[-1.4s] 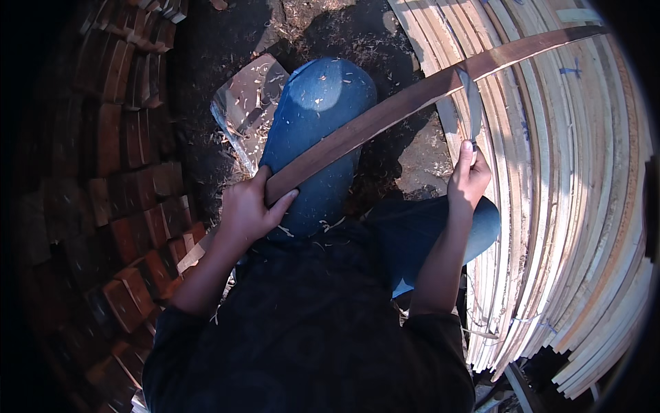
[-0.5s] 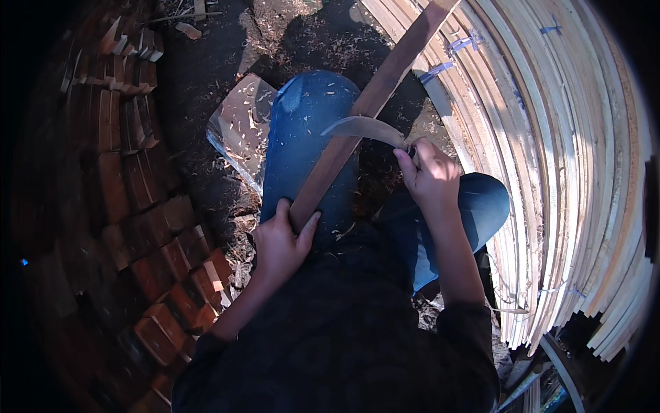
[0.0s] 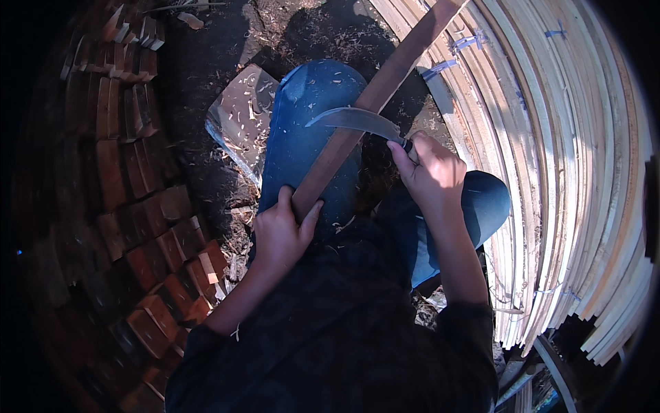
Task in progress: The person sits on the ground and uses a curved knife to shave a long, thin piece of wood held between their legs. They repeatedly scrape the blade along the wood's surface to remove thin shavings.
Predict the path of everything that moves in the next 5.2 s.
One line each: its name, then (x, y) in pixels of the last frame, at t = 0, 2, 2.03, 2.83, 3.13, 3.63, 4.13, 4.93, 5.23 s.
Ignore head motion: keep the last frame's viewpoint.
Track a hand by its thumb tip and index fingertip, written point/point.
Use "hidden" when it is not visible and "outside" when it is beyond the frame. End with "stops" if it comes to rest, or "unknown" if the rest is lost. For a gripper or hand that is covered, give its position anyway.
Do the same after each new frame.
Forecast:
long dark brown wooden strip: (375, 95) (346, 119) (355, 101) (355, 104) (355, 100) (357, 101) (370, 85) (357, 107) (352, 112)
curved knife with wooden handle: (373, 124) (380, 108) (365, 125) (357, 134) (402, 84) (373, 130) (379, 108) (393, 89) (382, 94)
right hand: (390, 144)/(417, 149) (391, 129)/(420, 140) (394, 126)/(423, 137) (388, 126)/(413, 139) (402, 116)/(429, 126) (383, 145)/(416, 148) (396, 130)/(416, 133) (404, 111)/(433, 129) (401, 109)/(431, 123)

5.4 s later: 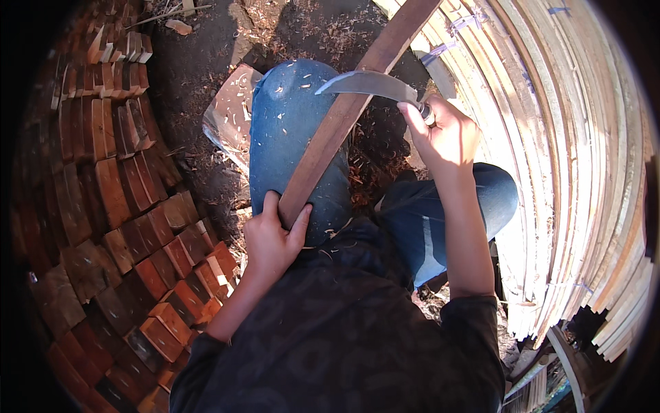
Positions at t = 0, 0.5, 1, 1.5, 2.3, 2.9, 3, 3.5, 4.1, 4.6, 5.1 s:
long dark brown wooden strip: (349, 106) (385, 47) (418, 22) (425, 23) (423, 23) (432, 8) (424, 15) (418, 32) (421, 32) (423, 28) (418, 35)
curved knife with wooden handle: (386, 87) (447, 114) (411, 103) (378, 95) (502, 43) (456, 50) (464, 43) (375, 114) (400, 97) (412, 77) (386, 94)
right hand: (391, 110)/(425, 125) (436, 131)/(440, 151) (416, 142)/(425, 129) (407, 114)/(420, 99) (492, 71)/(498, 75) (461, 87)/(475, 82) (469, 84)/(477, 79) (426, 134)/(417, 119) (433, 137)/(428, 113) (443, 122)/(438, 103) (428, 132)/(424, 110)

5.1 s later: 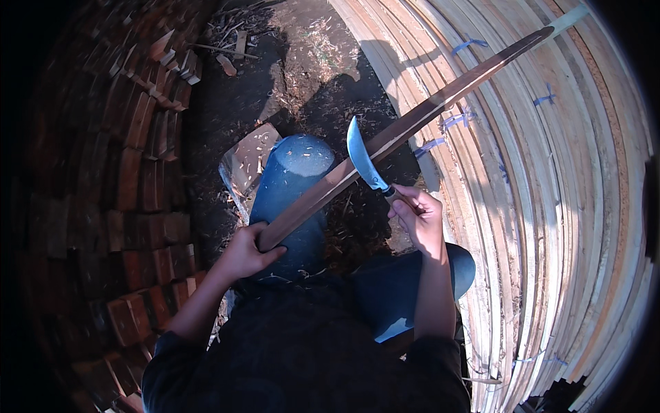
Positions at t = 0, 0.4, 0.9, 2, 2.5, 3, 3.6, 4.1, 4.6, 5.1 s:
long dark brown wooden strip: (402, 129) (398, 133) (398, 131) (393, 136) (394, 135) (400, 129) (397, 132) (395, 135) (393, 137) (388, 138)
curved knife with wooden handle: (368, 171) (380, 180) (348, 213) (422, 161) (372, 182) (393, 166) (386, 171) (380, 171) (424, 158) (408, 160)
right hand: (395, 204)/(395, 187) (414, 209)/(416, 195) (392, 220)/(385, 216) (422, 199)/(420, 189) (408, 206)/(405, 197) (420, 199)/(417, 191) (413, 203)/(412, 195) (412, 201)/(410, 191) (422, 200)/(420, 188) (411, 205)/(415, 191)

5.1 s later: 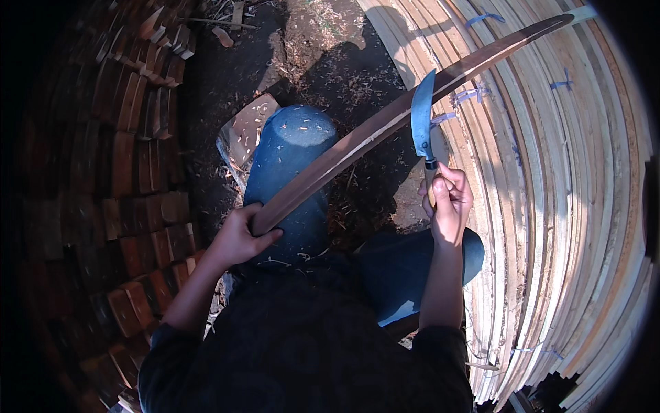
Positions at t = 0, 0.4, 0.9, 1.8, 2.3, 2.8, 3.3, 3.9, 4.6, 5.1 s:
curved knife with wooden handle: (422, 136) (382, 157) (442, 135) (428, 137) (380, 158) (440, 135) (371, 163) (378, 156) (388, 156) (387, 166)
right hand: (424, 187)/(428, 171) (419, 190)/(420, 175) (431, 188)/(433, 171) (441, 178)/(434, 171) (419, 191)/(416, 179) (427, 187)/(433, 171) (400, 202)/(407, 179) (409, 194)/(413, 177) (409, 200)/(413, 183) (411, 206)/(418, 185)

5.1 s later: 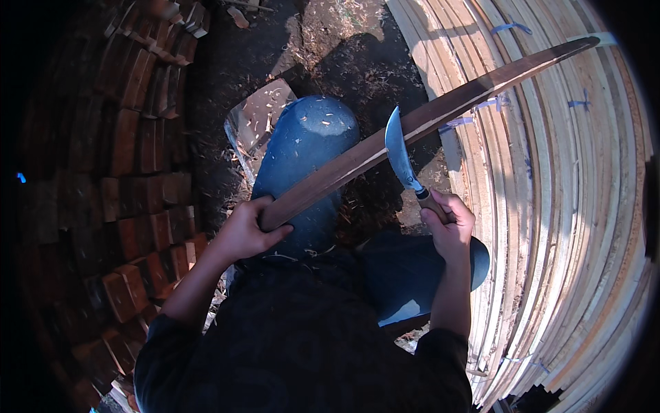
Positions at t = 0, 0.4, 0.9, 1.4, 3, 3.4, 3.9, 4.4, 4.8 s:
long dark brown wooden strip: (421, 120) (429, 116) (422, 120) (410, 127) (431, 110) (437, 115) (429, 125) stops
curved knife with wooden handle: (404, 168) (417, 169) (397, 170) (428, 171) (434, 177) (418, 159) (387, 163) (392, 165) (404, 153)
left hand: (288, 231)/(276, 218) (289, 234)/(277, 217) (289, 232)/(277, 215) (289, 233)/(278, 216) (293, 238)/(275, 223) (294, 243)/(281, 227) (297, 238)/(282, 232) stops
right hand: (424, 211)/(433, 191) (427, 214)/(435, 195) (418, 215)/(425, 193) (435, 215)/(441, 192) (436, 207)/(448, 195) (427, 196)/(440, 185) (397, 196)/(410, 187) (402, 192)/(416, 185) (407, 186)/(423, 183)

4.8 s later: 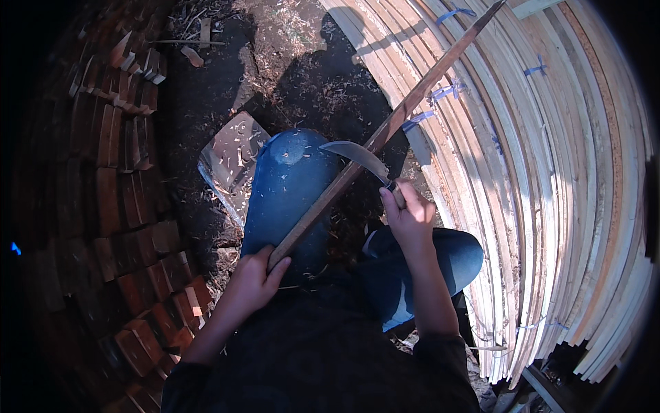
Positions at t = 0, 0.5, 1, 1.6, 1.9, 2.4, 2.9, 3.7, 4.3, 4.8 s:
long dark brown wooden strip: (387, 131) (381, 130) (384, 127) (385, 121) (382, 117) (383, 118) (382, 119) (379, 112) (369, 98) (369, 95)
curved knife with wooden handle: (371, 163) (349, 178) (376, 149) (373, 138) (374, 133) (370, 128) (348, 158) (336, 151) (419, 83) (364, 115)
left hand: (286, 261)/(275, 261) (282, 259)/(272, 261) (282, 257)/(271, 261) (282, 257)/(271, 261) (280, 258)/(269, 262) (279, 257)/(270, 260) (278, 257)/(267, 262) (272, 259)/(262, 264) (259, 261)/(252, 268) (257, 260)/(249, 270)
right hand: (381, 194)/(395, 187) (372, 199)/(390, 196) (380, 183)/(398, 187) (386, 162)/(406, 166) (391, 157)/(410, 163) (388, 149)/(408, 152) (379, 164)/(399, 167) (374, 156)/(396, 157) (421, 111)/(434, 122) (404, 122)/(417, 127)

